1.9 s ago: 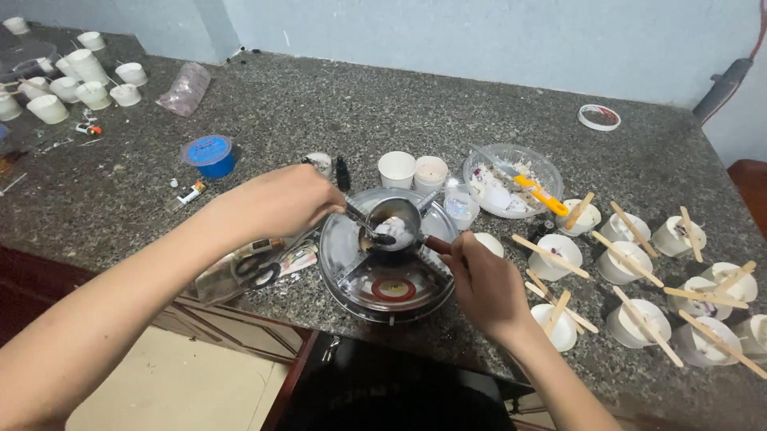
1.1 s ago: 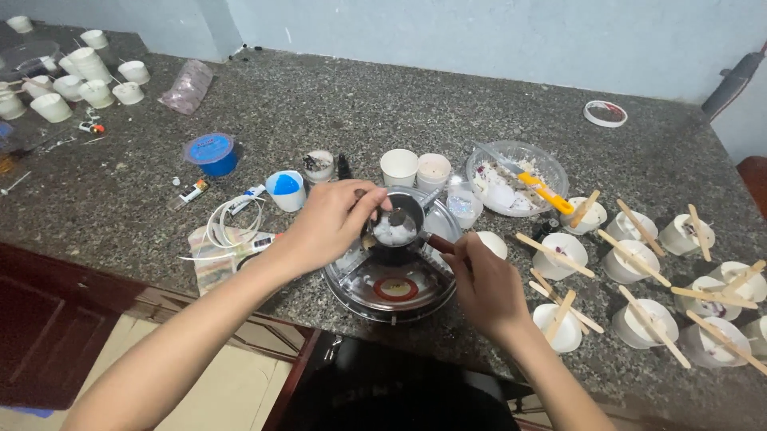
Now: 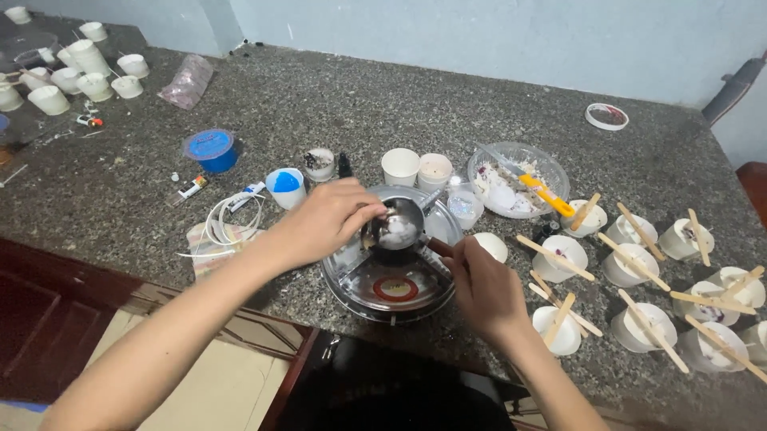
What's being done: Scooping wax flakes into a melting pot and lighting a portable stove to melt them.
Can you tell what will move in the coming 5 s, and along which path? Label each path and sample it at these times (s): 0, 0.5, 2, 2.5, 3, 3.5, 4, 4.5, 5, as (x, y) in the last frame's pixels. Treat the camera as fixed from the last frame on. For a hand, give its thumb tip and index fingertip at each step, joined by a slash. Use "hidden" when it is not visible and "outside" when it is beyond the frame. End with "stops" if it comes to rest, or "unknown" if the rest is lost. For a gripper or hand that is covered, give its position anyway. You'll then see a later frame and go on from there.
metal spoon: (386, 217) (379, 227) (382, 238) (362, 216) (378, 218) (384, 238) (381, 240) (359, 221) (350, 214)
left hand: (382, 207)/(383, 217) (368, 208)/(376, 230) (370, 223)/(389, 245) (331, 194)/(359, 209) (363, 215)/(374, 217) (370, 237)/(379, 241) (362, 235)/(377, 248) (331, 199)/(355, 213) (330, 195)/(353, 208)

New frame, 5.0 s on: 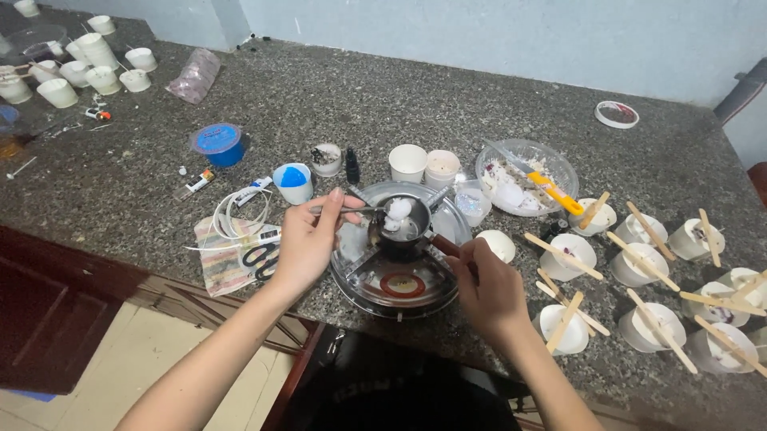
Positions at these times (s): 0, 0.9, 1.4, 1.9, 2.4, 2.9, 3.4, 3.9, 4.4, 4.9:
metal spoon: (358, 210) (360, 208) (368, 212) (387, 224) (380, 237) (380, 235) (366, 207) (386, 229) stops
left hand: (339, 190)/(362, 203) (342, 189)/(363, 204) (353, 198)/(370, 210) (368, 217)/(381, 226) (361, 219)/(374, 234) (359, 215)/(377, 238) (339, 178)/(366, 205) (375, 222)/(383, 233) (383, 232)/(379, 238) (380, 233)/(392, 238)
right hand: (452, 262)/(463, 266) (460, 261)/(469, 269) (458, 261)/(465, 269) (462, 258)/(467, 267) (467, 261)/(472, 270) (458, 260)/(465, 270) (450, 259)/(460, 268) (463, 265)/(473, 273) (454, 263)/(467, 270) (431, 283)/(449, 291)

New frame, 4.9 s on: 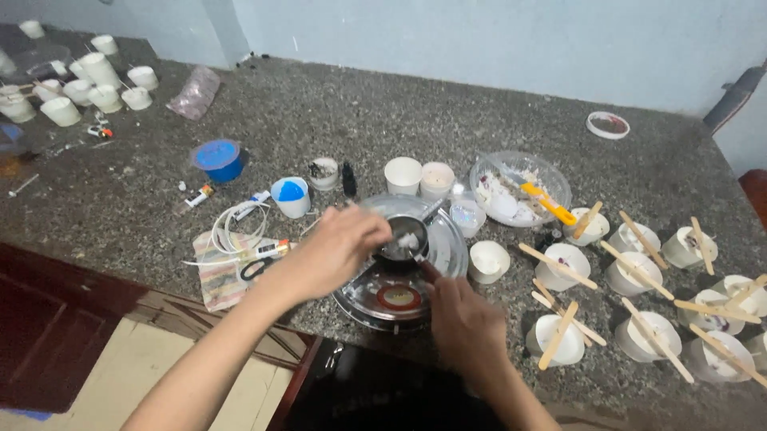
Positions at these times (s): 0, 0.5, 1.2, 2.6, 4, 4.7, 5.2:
left hand: (374, 243)/(387, 247) (364, 251)/(378, 250) (355, 245)/(377, 248) (369, 235)/(382, 252) (364, 245)/(383, 246) (375, 249)/(386, 243) (385, 254)/(392, 250)
right hand: (426, 292)/(444, 299) (417, 288)/(433, 276) (414, 290)/(429, 272) (418, 283)/(429, 262) (415, 281)/(427, 262) (417, 285)/(425, 261) (420, 282)/(432, 266)

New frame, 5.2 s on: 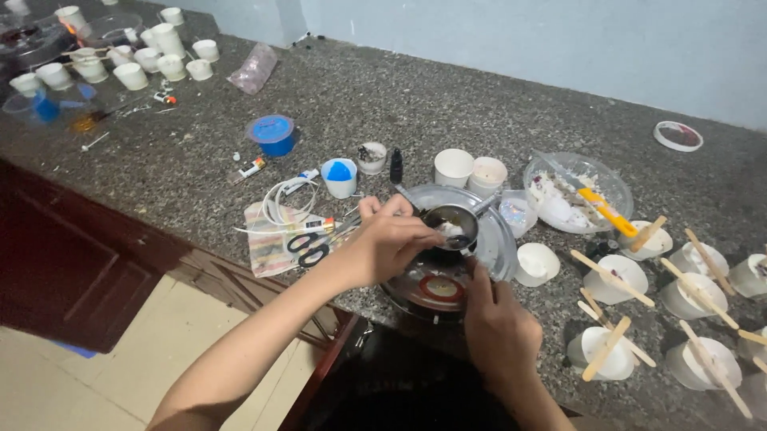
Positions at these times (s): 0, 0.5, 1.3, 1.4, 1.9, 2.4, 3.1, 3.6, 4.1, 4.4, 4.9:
small metal melting pot with wooden handle: (453, 230) (452, 229) (450, 229) (450, 229) (451, 226) (454, 205) (453, 217) stops
metal spoon: (442, 237) (439, 225) (435, 233) (429, 222) (431, 221) (436, 188) (439, 215) (434, 218) (444, 217) stops
left hand: (436, 246)/(443, 242) (431, 233)/(439, 231) (429, 244)/(440, 244) (414, 228)/(429, 233) (427, 230)/(432, 231) (422, 187)/(436, 185) (436, 215)/(436, 223) (432, 213)/(426, 220) (441, 218)/(438, 223) (444, 214)/(440, 224) (441, 216)/(431, 224)
right hand: (466, 279)/(480, 263) (465, 277)/(480, 264) (461, 278)/(477, 260) (461, 279)/(476, 261) (462, 277)/(473, 255) (491, 251)/(496, 235) (499, 247)/(497, 238) stops

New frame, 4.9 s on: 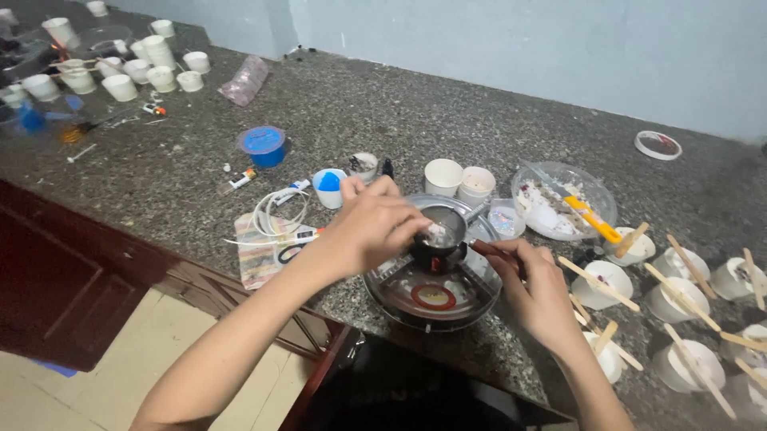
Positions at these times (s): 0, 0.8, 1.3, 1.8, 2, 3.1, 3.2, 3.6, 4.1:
metal spoon: (429, 226) (441, 234) (422, 223) (420, 230) (418, 228) (397, 234) (399, 234) (398, 230) hidden
left hand: (429, 225)/(419, 233) (441, 236)/(436, 244) (422, 214)/(423, 220) (420, 219)/(425, 223) (418, 220)/(421, 223) (389, 216)/(391, 219) (390, 219)/(391, 220) (384, 215)/(383, 204) (568, 260)/(532, 257)
right hand: (486, 255)/(483, 245) (483, 258)/(481, 247) (486, 262)/(485, 253) (490, 278)/(493, 256) (494, 281)/(506, 248) (476, 294)/(491, 266) (477, 294)/(492, 265) (475, 293)/(505, 258) (605, 205)/(598, 201)

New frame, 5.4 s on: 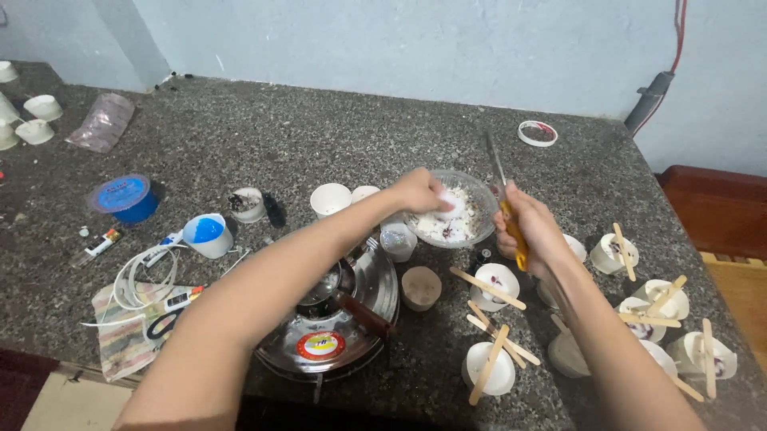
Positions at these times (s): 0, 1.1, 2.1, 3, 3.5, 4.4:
yellow-handled knife: (505, 201) (470, 222) (460, 217) (506, 203) (498, 202) (476, 203)
white wax chunk: (449, 201) (445, 194) (438, 191) (444, 219) stops
left hand: (448, 213)/(441, 209) (455, 194)/(448, 201) (445, 200)/(432, 199) (434, 192)/(432, 196) (439, 207)/(441, 205) (433, 197)/(427, 197)
right hand: (508, 186)/(494, 197) (458, 194)/(452, 191) (449, 185)/(443, 202) (479, 216)/(487, 187) (472, 216)/(483, 192) (467, 219)/(472, 198)

